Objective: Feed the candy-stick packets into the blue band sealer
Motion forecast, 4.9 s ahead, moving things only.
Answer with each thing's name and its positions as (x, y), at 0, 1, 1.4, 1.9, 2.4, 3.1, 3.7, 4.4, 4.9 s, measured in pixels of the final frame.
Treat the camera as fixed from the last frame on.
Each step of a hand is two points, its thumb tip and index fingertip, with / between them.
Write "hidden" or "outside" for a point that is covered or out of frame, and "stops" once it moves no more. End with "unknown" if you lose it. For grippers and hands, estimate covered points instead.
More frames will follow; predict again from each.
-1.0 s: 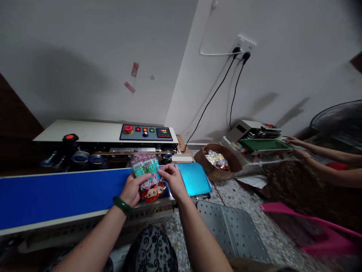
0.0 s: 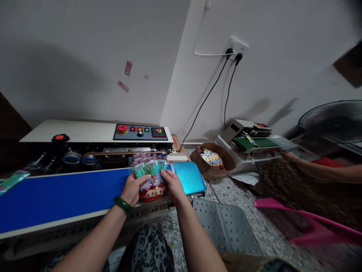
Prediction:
bunch of red-haired doll candy packets: (150, 178) (141, 176) (145, 174) (144, 176) (145, 175) (143, 175) (145, 178) (143, 178) (141, 177)
red-haired doll candy packet: (162, 177) (170, 173) (138, 178) (78, 187) hidden hidden hidden hidden hidden
red-haired doll candy packet: hidden hidden hidden (171, 174) (142, 178) (84, 187) hidden hidden hidden
red-haired doll candy packet: hidden hidden hidden hidden hidden (172, 174) (130, 180) (47, 191) hidden
red-haired doll candy packet: hidden hidden hidden hidden hidden hidden hidden (168, 176) (154, 175)
right hand: (162, 171)/(160, 173) (168, 165)/(172, 166) (148, 177)/(152, 171) (173, 169)/(175, 167) (163, 163)/(166, 164) (172, 169)/(173, 168) (152, 168)/(155, 166) (174, 165)/(176, 163) (166, 157)/(168, 161)

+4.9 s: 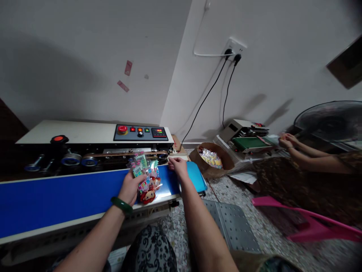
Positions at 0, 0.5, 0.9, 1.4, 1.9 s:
bunch of red-haired doll candy packets: (142, 178) (145, 184) (146, 182) (148, 182) (148, 186)
red-haired doll candy packet: hidden (166, 172) (164, 172) (117, 181) (117, 181)
right hand: (167, 157)/(169, 161) (169, 165)/(167, 168) (167, 163)/(170, 164) (170, 169)/(171, 169) (159, 173)/(159, 171)

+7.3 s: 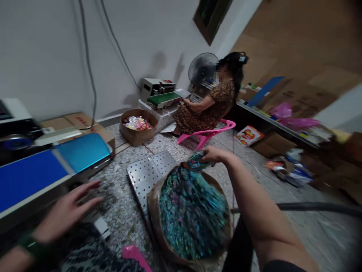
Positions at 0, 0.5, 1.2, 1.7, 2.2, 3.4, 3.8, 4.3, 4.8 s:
bunch of blue doll candy packets: (196, 161) (1, 186) outside outside outside outside outside outside outside
blue doll candy packet: hidden hidden hidden outside (33, 158) hidden hidden hidden hidden
blue doll candy packet: hidden hidden hidden hidden hidden outside (18, 159) outside hidden
left hand: (107, 198)/(106, 179) (10, 190)/(26, 172) outside outside outside outside outside outside outside
right hand: (202, 164)/(199, 162) (7, 166)/(26, 148) outside outside (39, 157)/(48, 153) outside (37, 152)/(44, 151) outside (24, 151)/(36, 149)

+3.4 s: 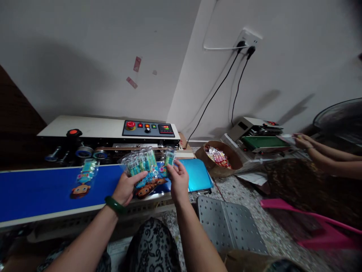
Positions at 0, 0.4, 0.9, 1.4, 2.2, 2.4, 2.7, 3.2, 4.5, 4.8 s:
blue doll candy packet: (167, 166) (178, 168) (142, 171) (89, 177) hidden hidden hidden hidden hidden hidden
blue doll candy packet: hidden hidden hidden (181, 167) (130, 174) (114, 176) (114, 176) hidden hidden hidden
blue doll candy packet: hidden hidden hidden hidden hidden hidden (170, 167) (173, 165) (27, 176) hidden
blue doll candy packet: hidden hidden hidden hidden hidden hidden hidden hidden (170, 168) (147, 171)
left hand: (147, 172)/(145, 164) (144, 171)/(141, 161) (149, 172)/(147, 164) (150, 174)/(148, 167) (151, 175)/(150, 166) (153, 177)/(153, 168) (152, 174)/(150, 166) (150, 172)/(148, 166) (150, 172)/(149, 164) (155, 175)/(152, 166)
right hand: (169, 165)/(172, 161) (179, 163)/(182, 164) (160, 166)/(162, 167) (182, 163)/(182, 162) (162, 170)/(161, 165) (161, 176)/(160, 169) (172, 168)/(172, 166) (176, 160)/(178, 161) (173, 158)/(175, 159) (161, 166)/(162, 166)

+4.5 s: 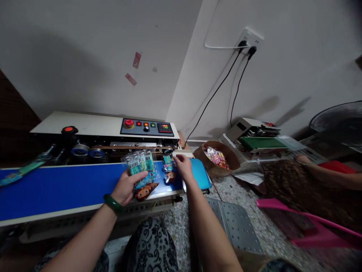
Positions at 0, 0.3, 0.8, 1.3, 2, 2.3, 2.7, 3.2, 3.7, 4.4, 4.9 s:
bunch of blue doll candy packets: (142, 174) (146, 176) (150, 178) (148, 175) (146, 178) (141, 175) (141, 176) (142, 178) (143, 178) (143, 178) (144, 181)
blue doll candy packet: (169, 168) (146, 170) (88, 177) (88, 177) hidden hidden hidden hidden hidden hidden hidden
blue doll candy packet: hidden hidden hidden (161, 172) (169, 174) (179, 171) (158, 174) (158, 174) (158, 174) hidden hidden
blue doll candy packet: hidden hidden hidden hidden hidden hidden hidden (178, 170) (156, 173) stops
blue doll candy packet: hidden hidden hidden hidden hidden hidden hidden hidden hidden (173, 165) (130, 166)
left hand: (148, 172)/(147, 164) (153, 175)/(151, 166) (156, 178)/(155, 169) (154, 174)/(152, 167) (155, 172)/(152, 167) (150, 171)/(147, 165) (150, 170)/(148, 164) (151, 171)/(147, 165) (150, 171)/(150, 165) (151, 170)/(148, 166) (153, 172)/(151, 166)
right hand: (172, 157)/(174, 158) (160, 166)/(161, 166) (164, 161)/(165, 162) (161, 174)/(163, 175) (169, 169)/(172, 166) (179, 165)/(180, 164) (166, 162)/(167, 158) (178, 166)/(180, 166) (167, 163)/(166, 161) (173, 161)/(175, 162) (155, 178)/(155, 174)

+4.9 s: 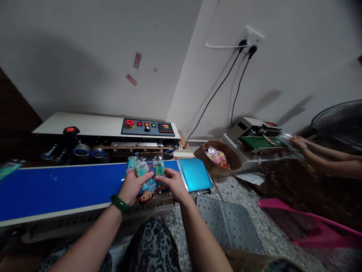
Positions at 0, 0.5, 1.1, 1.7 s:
blue doll candy packet: (159, 174) (170, 166) (114, 174) (114, 174)
left hand: (154, 172)/(152, 166) (152, 170)/(148, 166) (153, 169)/(151, 165) (147, 168)/(150, 169)
right hand: (157, 177)/(156, 173) (172, 160)/(175, 160) (172, 168)/(172, 167) (156, 171)/(155, 169)

